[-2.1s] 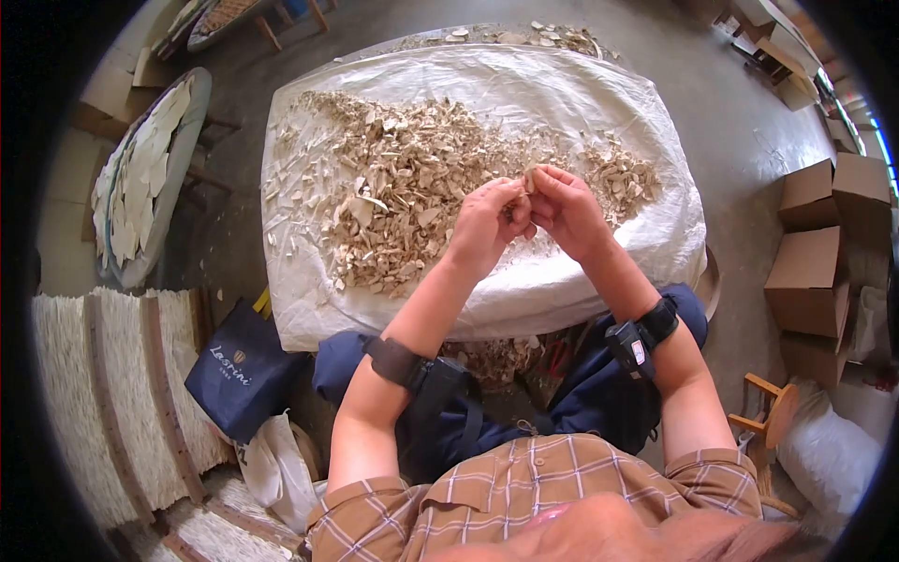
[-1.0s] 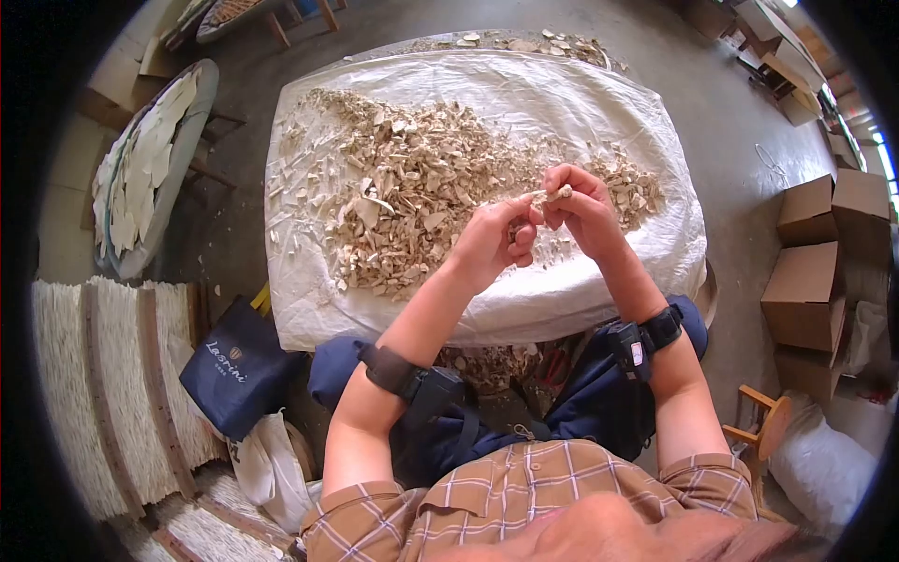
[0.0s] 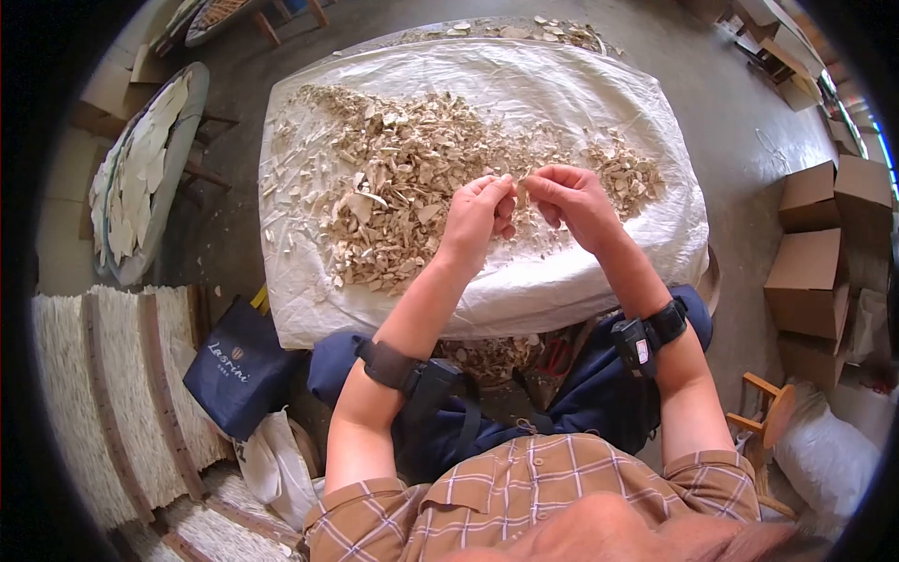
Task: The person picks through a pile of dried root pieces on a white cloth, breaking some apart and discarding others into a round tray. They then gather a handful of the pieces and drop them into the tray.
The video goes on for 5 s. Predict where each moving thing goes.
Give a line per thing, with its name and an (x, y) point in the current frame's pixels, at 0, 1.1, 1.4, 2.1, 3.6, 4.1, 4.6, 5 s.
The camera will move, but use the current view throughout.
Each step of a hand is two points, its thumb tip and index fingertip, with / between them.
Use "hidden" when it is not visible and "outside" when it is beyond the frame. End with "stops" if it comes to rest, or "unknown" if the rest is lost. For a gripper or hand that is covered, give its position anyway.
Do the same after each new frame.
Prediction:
handful of dark root scraps: hidden (487, 233) (492, 233) (517, 247) (466, 247) (614, 215) (674, 199) (723, 290)
left hand: (508, 180)/(515, 194) (498, 202)/(503, 219) (499, 206)/(503, 223) (532, 216)/(535, 234) (456, 211)/(470, 224) (638, 183)/(641, 185) (587, 135)/(625, 111) (453, 186)/(488, 176)
right hand: (531, 181)/(525, 189) (596, 197)/(596, 189) (571, 233)/(571, 230) (530, 216)/(527, 213) (581, 184)/(561, 189) (631, 185)/(623, 184) (695, 180)/(695, 169) (742, 284)/(731, 272)

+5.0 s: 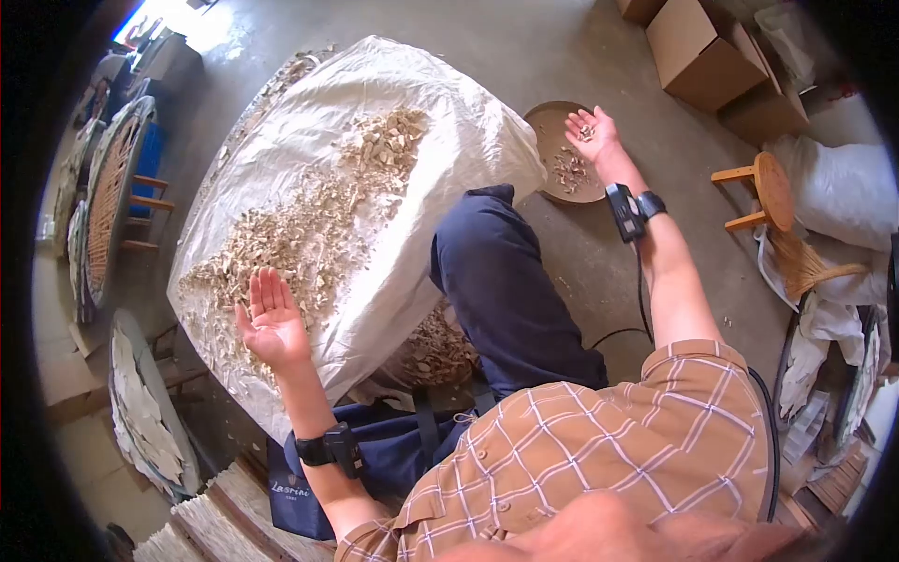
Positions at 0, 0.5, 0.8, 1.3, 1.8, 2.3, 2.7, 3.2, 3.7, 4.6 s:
small whitish root chip: hidden hidden hidden hidden hidden (593, 195) (603, 187) (617, 175) (624, 146) hidden
left hand: (237, 306)/(254, 276) (238, 323)/(250, 297) (243, 321)/(251, 299) (264, 328)/(251, 307) (280, 319)/(274, 302) (283, 309)/(280, 294) (284, 305)/(285, 292) (288, 310)/(293, 297) (276, 316)/(287, 302) (274, 328)/(284, 311)
right hand: (597, 110)/(579, 110) (630, 42)/(616, 46) outside (525, 22)/(513, 25) (582, 211)/(577, 198) (598, 199)/(600, 193) (592, 198)/(597, 198) (621, 178)/(618, 169) (629, 146)/(621, 132) (480, 81)/(466, 67)

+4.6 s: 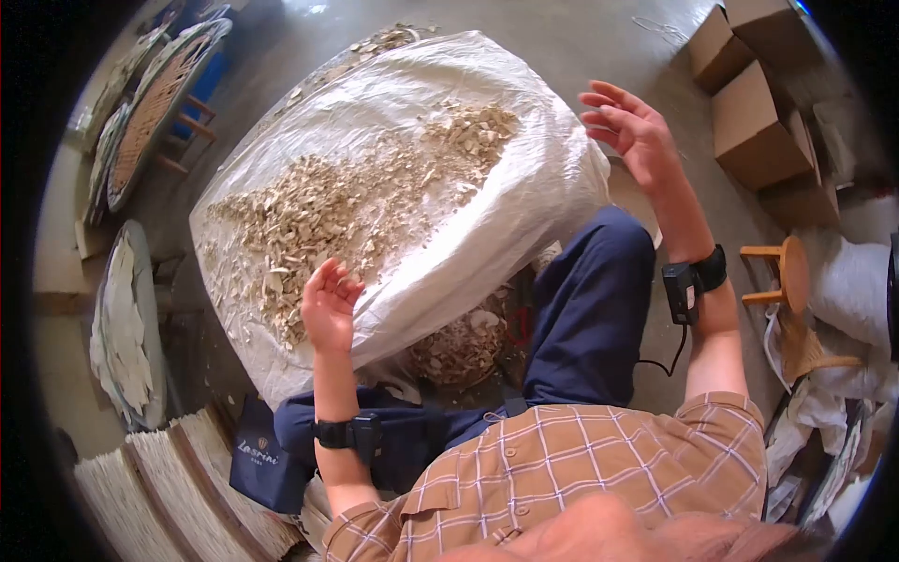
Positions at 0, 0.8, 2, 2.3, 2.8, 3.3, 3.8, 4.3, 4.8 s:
left hand: (317, 276)/(332, 262) (330, 270)/(345, 263) (287, 257)/(291, 245) (311, 252)/(313, 244) (367, 213)/(374, 197) (347, 195)/(356, 187) (343, 215)/(352, 206) (322, 237)/(336, 230) (309, 247)/(326, 241)
right hand: (609, 105)/(595, 88) (624, 257)/(620, 257) (746, 172)/(736, 162) (582, 102)/(547, 96) (406, 156)/(390, 160) (393, 178)/(385, 179) (358, 212)/(362, 212) (411, 197)/(404, 198) (396, 194)/(391, 196)

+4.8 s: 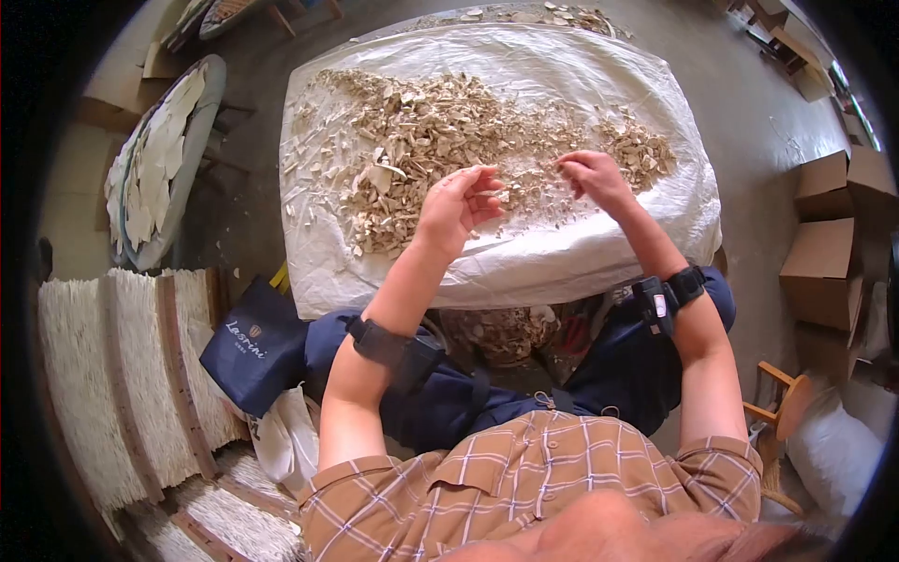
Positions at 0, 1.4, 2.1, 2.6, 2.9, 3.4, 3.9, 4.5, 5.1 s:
small dried root piece: hidden hidden (522, 167) (520, 175) (526, 180) (554, 180) (565, 194) (580, 197) (562, 199)
left hand: (473, 169)/(491, 173) (490, 175)/(489, 165) (519, 171)/(522, 170) (515, 178)/(518, 179) (521, 180)/(525, 183) (528, 163)/(531, 163) (560, 187)/(562, 183) (581, 178)/(579, 173) (558, 197)/(554, 196)
right hand: (567, 167)/(557, 165) (529, 215)/(515, 209) (531, 163)/(524, 166) (535, 175)/(534, 174) (539, 173)/(537, 170) (555, 179)/(553, 186) (567, 189)/(562, 194) (583, 199)/(578, 206) (565, 201)/(564, 213)

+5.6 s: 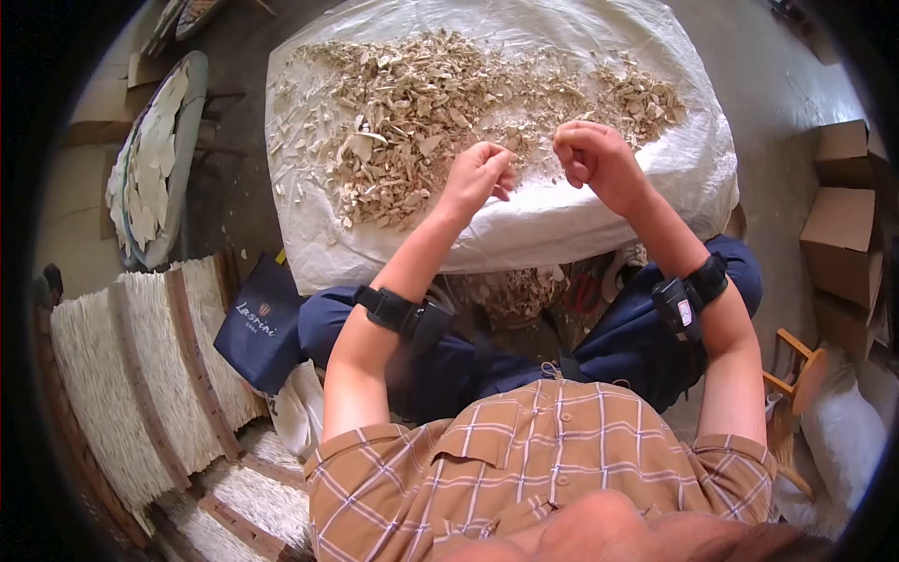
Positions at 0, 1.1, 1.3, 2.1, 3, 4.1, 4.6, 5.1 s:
left hand: (507, 149)/(513, 160) (343, 141)/(349, 152) (342, 129)/(349, 138) (335, 102)/(342, 108) (337, 95)/(346, 101) (456, 135)/(473, 136) (438, 134)/(455, 138) (496, 156)/(514, 161)
right hand: (568, 138)/(561, 144) (573, 109)/(570, 113) (547, 132)/(529, 121) (513, 86)/(491, 72) (516, 104)/(518, 106) (475, 121)/(466, 116) (547, 182)/(548, 176) (499, 170)/(493, 167)

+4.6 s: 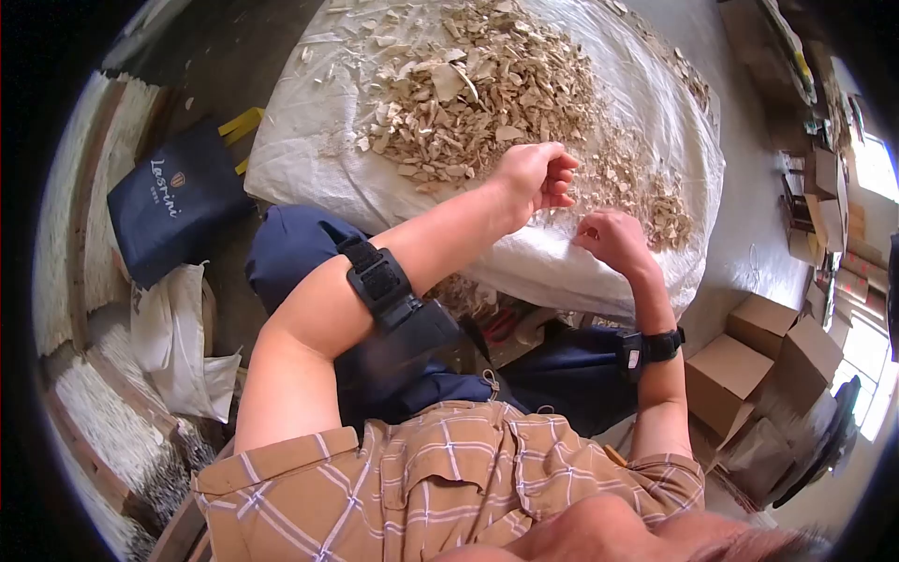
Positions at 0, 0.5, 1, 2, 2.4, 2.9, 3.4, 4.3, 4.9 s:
left hand: (559, 148)/(572, 165) (574, 197)/(585, 213) (566, 195)/(566, 213) unknown
right hand: (585, 241)/(587, 236) (584, 219)/(583, 213) (614, 192)/(612, 192) (630, 168)/(627, 171) (615, 157)/(616, 159) (620, 159)/(620, 160) (617, 153)/(618, 156) (628, 166)/(626, 168) (628, 159)/(627, 165)

